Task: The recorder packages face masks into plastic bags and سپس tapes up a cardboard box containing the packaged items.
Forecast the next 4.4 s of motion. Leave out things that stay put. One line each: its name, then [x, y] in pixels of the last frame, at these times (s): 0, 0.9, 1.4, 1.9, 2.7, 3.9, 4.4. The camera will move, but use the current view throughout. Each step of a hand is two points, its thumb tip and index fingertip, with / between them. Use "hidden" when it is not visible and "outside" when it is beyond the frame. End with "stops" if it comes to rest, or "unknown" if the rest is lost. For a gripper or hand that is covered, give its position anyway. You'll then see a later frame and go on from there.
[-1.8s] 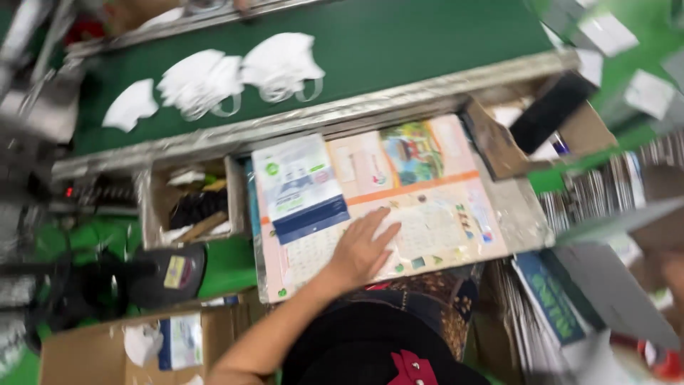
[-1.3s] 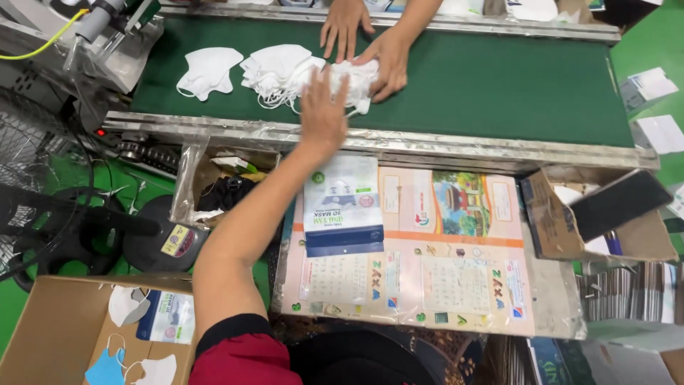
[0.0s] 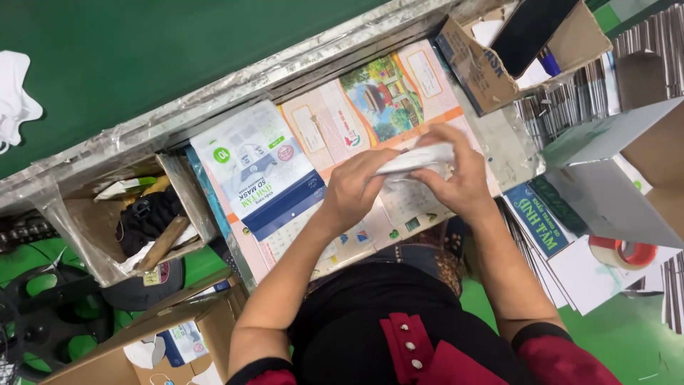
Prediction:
stack of white face masks: [417, 163] [392, 202] [400, 172] [362, 197] [358, 186] hidden hidden
plastic mask bag with blue zip top: [258, 169] [258, 169] [279, 153] [293, 151] [323, 146] [390, 188] [398, 205]
left hand: [390, 174]/[396, 153] [376, 191]/[373, 178] [280, 200]/[282, 186] unknown
right hand: [410, 174]/[429, 129] [396, 199]/[385, 155] [415, 158]/[417, 142] [375, 178]/[369, 163] [387, 197]/[391, 168] [447, 210]/[463, 190] [481, 211]/[469, 202]

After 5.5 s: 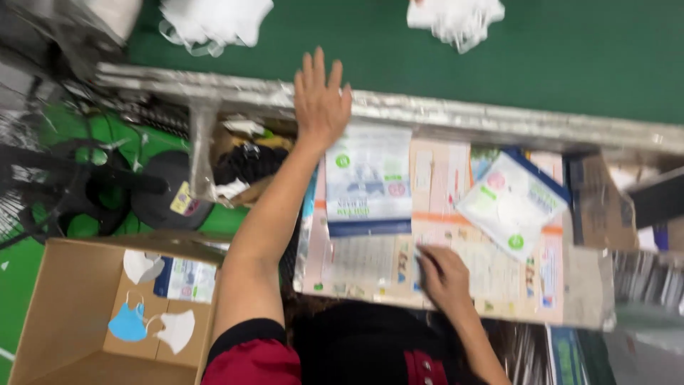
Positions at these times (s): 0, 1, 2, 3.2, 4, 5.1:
stack of white face masks: [216, 19] [216, 19] [216, 19] [329, 33] [460, 240] [419, 251]
left hand: [347, 89]/[335, 61] [390, 91]/[377, 64] [351, 102]/[340, 76] [350, 66]/[337, 12] [457, 283]/[455, 234] [412, 255]/[412, 236]
right hand: [428, 258]/[426, 244] [432, 269]/[429, 262] [344, 332]/[338, 312] unknown

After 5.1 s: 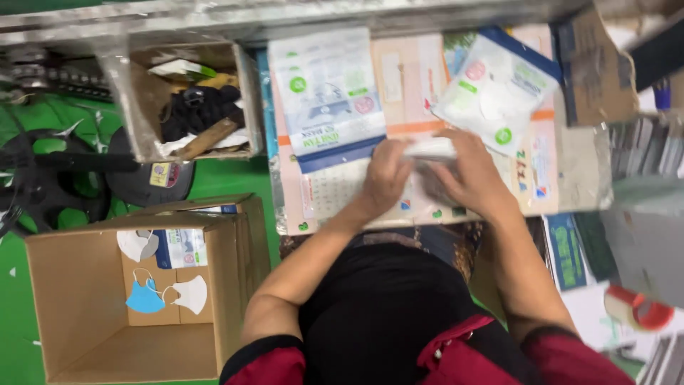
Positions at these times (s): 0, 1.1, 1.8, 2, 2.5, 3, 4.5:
stack of white face masks: [430, 158] [436, 169] [474, 202] [505, 201] [464, 129] [458, 108] hidden
plastic mask bag with blue zip top: [329, 99] [358, 77] [472, 162] [522, 142] [476, 105] [475, 85] [460, 206]
left hand: [418, 166]/[417, 143] [354, 132]/[359, 126] [460, 194]/[452, 195] [437, 187]/[426, 180] [453, 171]/[449, 144] [460, 169]/[466, 160] [430, 197]/[431, 196]
right hand: [435, 173]/[441, 133] [455, 146]/[458, 117] [481, 154]/[485, 137] [514, 152]/[531, 125] [481, 162]/[476, 148] [464, 177]/[467, 151] [484, 203]/[486, 195]

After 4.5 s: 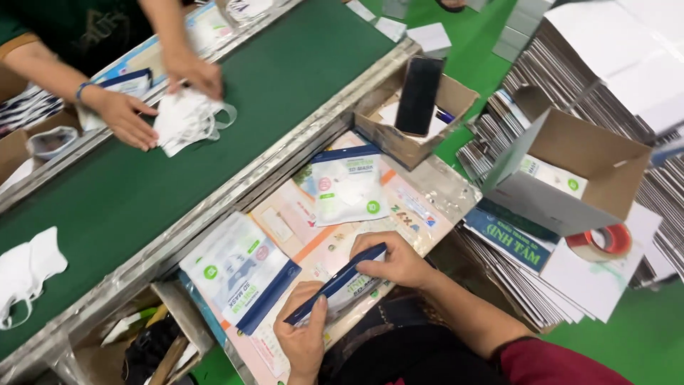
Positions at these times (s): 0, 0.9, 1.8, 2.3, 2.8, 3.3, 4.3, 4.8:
plastic mask bag with blue zip top: [342, 287] [340, 188] [330, 201] stops
stack of white face masks: [27, 269] [27, 269] [27, 269] [27, 269] [27, 269] [27, 269] [298, 255] [332, 263]
left hand: [323, 298]/[323, 297] [329, 296]/[316, 281] [332, 297]/[322, 282] [331, 294]/[322, 281] [331, 295]/[321, 282] [153, 227]/[134, 198] [328, 285]/[298, 254] [320, 276]/[314, 262]
right hand: [364, 268]/[359, 262] [356, 231]/[352, 201] [321, 270]/[310, 265] [317, 266]/[307, 261] [318, 264]/[308, 257] [322, 261]/[312, 253] [331, 252]/[316, 226] [360, 231]/[351, 223]

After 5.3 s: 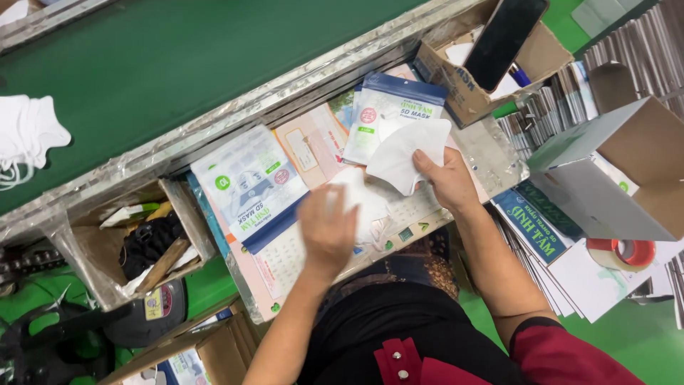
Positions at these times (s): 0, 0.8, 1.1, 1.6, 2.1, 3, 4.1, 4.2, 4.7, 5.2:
stack of white face masks: [358, 205] [346, 236] [346, 236] [346, 236] [346, 236] [346, 236] [346, 236] [346, 236] [346, 236] [338, 216]
single white face mask: [408, 153] [391, 188] [388, 194] [397, 177] [387, 191] [378, 190] [376, 182] [376, 182] [374, 209] hidden
left hand: [358, 207]/[339, 186] [384, 201]/[377, 199] [329, 182]/[330, 182] [262, 187]/[263, 168] [276, 252]/[279, 232] [322, 186]/[331, 189] [317, 181]/[329, 170] [313, 181]/[330, 170] [362, 213]/[354, 192] [338, 207]/[311, 183]
right hand: [418, 155]/[409, 154] [410, 195]/[395, 169] [429, 168]/[419, 150] [503, 141]/[502, 139] [477, 149]/[472, 143] [446, 148]/[442, 156] [433, 143]/[428, 155] [434, 145]/[428, 157] [407, 192]/[402, 191] [375, 196]/[367, 183]

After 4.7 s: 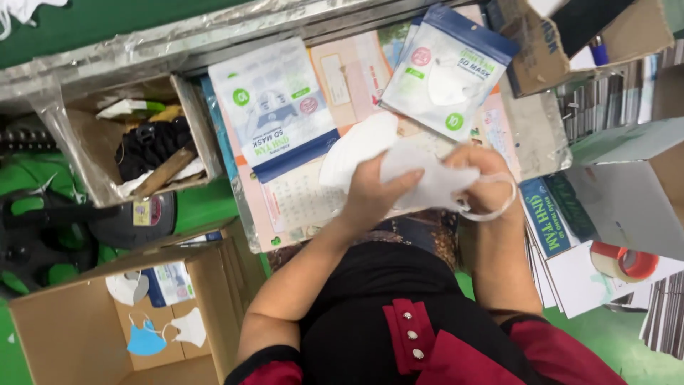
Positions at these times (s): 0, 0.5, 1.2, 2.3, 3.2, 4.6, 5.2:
stack of white face masks: [355, 152] [380, 173] [384, 174] [466, 160] [439, 170] hidden hidden
plastic mask bag with blue zip top: [275, 109] [275, 109] [275, 109] [314, 125] [400, 126] [392, 178] [401, 223]
left hand: [415, 177]/[411, 153] [378, 164]/[358, 129] [390, 187]/[365, 150] [319, 171]/[317, 161] [403, 170]/[400, 174] [407, 240]/[373, 195] [346, 205]/[347, 200]
right hand: [465, 171]/[460, 167] [421, 164]/[417, 148] [401, 178]/[410, 162] [481, 137]/[486, 118] [421, 151]/[428, 125] [410, 190]/[395, 165] [434, 198]/[432, 192]

